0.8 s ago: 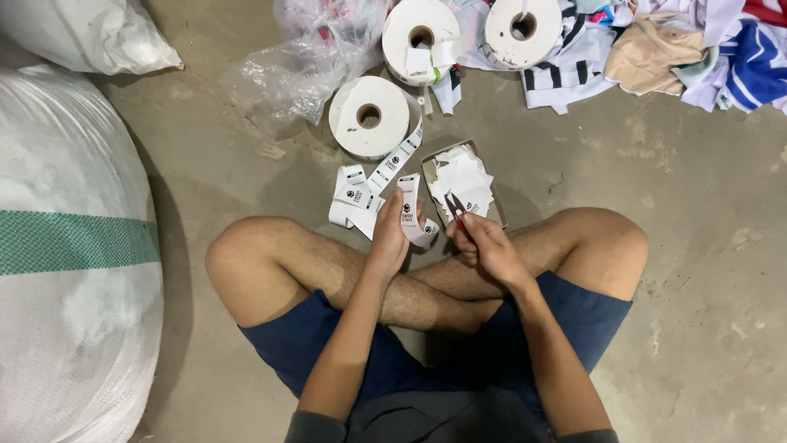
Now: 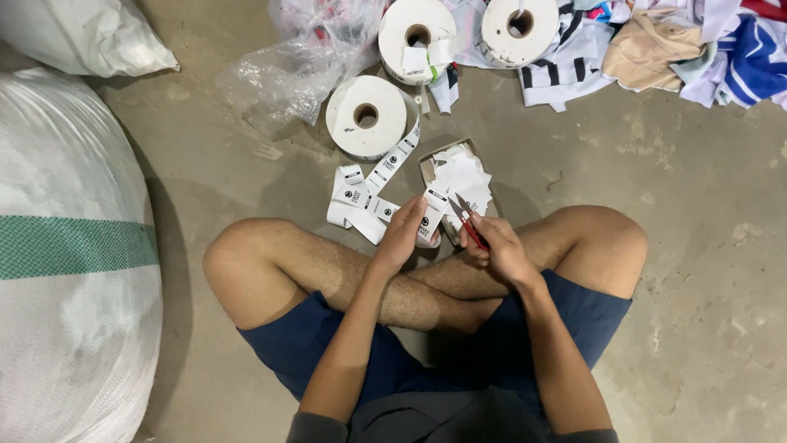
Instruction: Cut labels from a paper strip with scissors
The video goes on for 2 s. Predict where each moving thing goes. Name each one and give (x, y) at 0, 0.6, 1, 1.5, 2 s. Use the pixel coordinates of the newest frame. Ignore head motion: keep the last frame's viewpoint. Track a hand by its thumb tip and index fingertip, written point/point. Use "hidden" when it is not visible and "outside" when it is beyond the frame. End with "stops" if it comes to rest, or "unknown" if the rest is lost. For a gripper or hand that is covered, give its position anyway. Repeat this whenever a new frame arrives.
red-handled thread snips: (467, 221) (475, 202) (473, 205) (467, 212) (464, 217)
white printed label strip: (429, 217) (424, 213) (428, 214) (448, 219) (442, 223)
left hand: (422, 198)/(442, 215) (412, 190)/(435, 208) (417, 198)/(436, 205) (448, 217)/(449, 203) (450, 220)/(451, 217)
right hand: (474, 211)/(462, 244) (477, 212)/(476, 191) (471, 216)/(473, 196) (464, 221)/(464, 200) (460, 223)/(461, 203)

